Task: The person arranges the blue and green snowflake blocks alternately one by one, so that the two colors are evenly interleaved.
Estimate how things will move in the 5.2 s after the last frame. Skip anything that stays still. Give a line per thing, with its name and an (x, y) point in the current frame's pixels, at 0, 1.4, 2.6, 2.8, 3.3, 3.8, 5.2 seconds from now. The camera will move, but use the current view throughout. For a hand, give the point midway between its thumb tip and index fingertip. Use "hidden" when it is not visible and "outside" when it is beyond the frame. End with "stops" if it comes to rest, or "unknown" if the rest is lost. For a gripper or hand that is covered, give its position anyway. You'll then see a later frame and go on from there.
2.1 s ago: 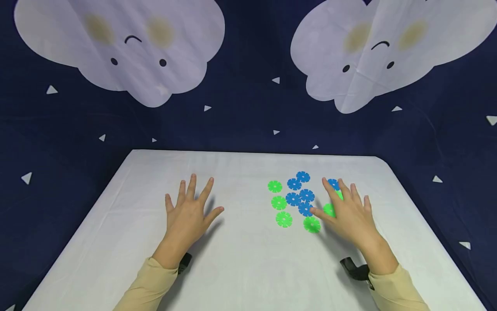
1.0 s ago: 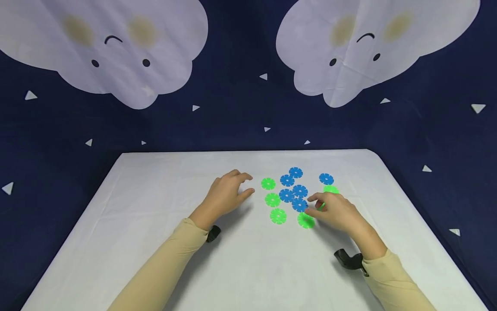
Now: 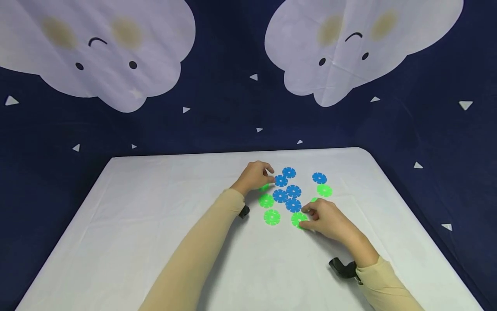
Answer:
blue snowflake block: (280, 181) (281, 181) (280, 181) (279, 181) (279, 179) (274, 178) (239, 168)
left hand: (276, 177) (284, 180) (281, 181) (280, 181) (281, 181) (278, 181) (242, 170)

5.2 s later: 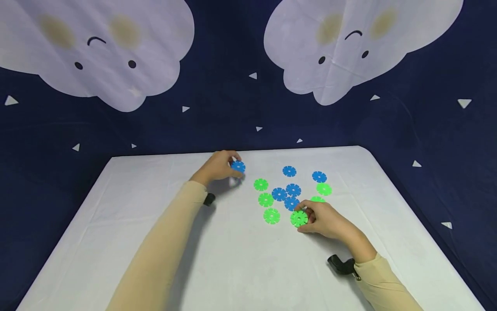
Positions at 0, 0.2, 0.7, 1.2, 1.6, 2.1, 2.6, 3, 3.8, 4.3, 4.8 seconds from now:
blue snowflake block: (238, 167) (202, 166) (143, 187) (151, 195) (154, 195) (156, 197) (156, 196) stops
green snowflake block: (299, 219) (299, 218) (298, 218) (297, 220) (275, 211) (228, 197) (190, 193) (179, 193) stops
left hand: (242, 169) (207, 168) (148, 188) (156, 196) stops
right hand: (297, 222) (297, 221) (297, 221) (295, 223) (274, 215) (225, 200) (188, 196) (178, 196) stops

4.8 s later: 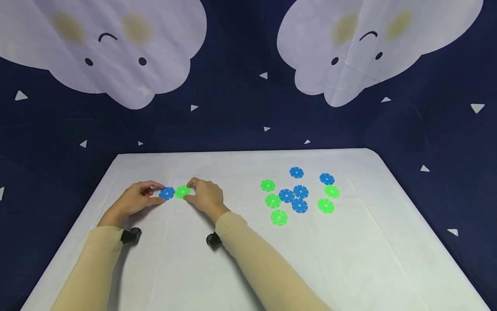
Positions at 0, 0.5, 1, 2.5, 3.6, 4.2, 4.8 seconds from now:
left hand: (165, 194) (166, 192) (174, 190) (184, 191) stops
right hand: (186, 192) (187, 192) (212, 179) (295, 168) (295, 171) stops

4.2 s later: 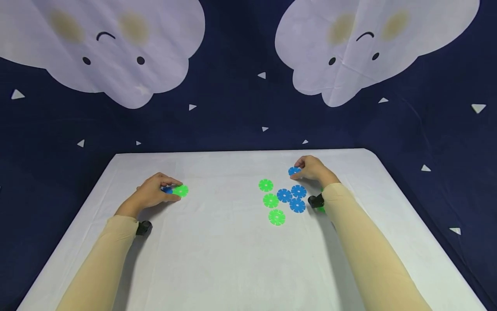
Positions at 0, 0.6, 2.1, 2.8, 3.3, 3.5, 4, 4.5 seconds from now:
blue snowflake block: (295, 172) (296, 172) (277, 171) (238, 175) (212, 187) (207, 189) (198, 191) (195, 191)
right hand: (294, 172) (295, 172) (275, 172) (235, 177) (210, 189) (204, 191) (196, 193) (194, 192)

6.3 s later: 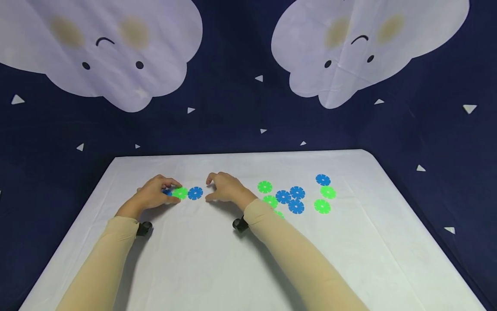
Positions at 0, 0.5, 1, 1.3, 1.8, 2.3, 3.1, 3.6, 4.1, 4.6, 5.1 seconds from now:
left hand: (181, 194) (181, 195) (190, 193) (196, 194) stops
right hand: (207, 192) (232, 178) (257, 178) (265, 183) stops

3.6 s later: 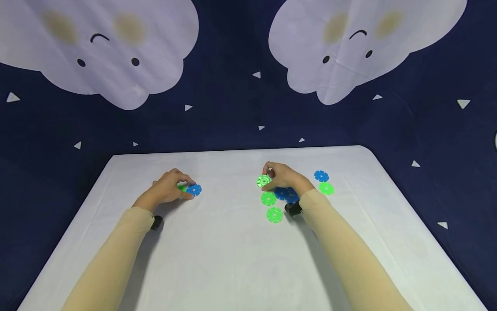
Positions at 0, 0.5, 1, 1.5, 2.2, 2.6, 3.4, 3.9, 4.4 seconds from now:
green snowflake block: (264, 181) (265, 180) (265, 180) (264, 179) (250, 177) (238, 179) (220, 185) (212, 189) (210, 189)
right hand: (264, 184) (263, 184) (263, 183) (263, 182) (249, 180) (237, 182) (217, 188) (210, 191) (210, 189)

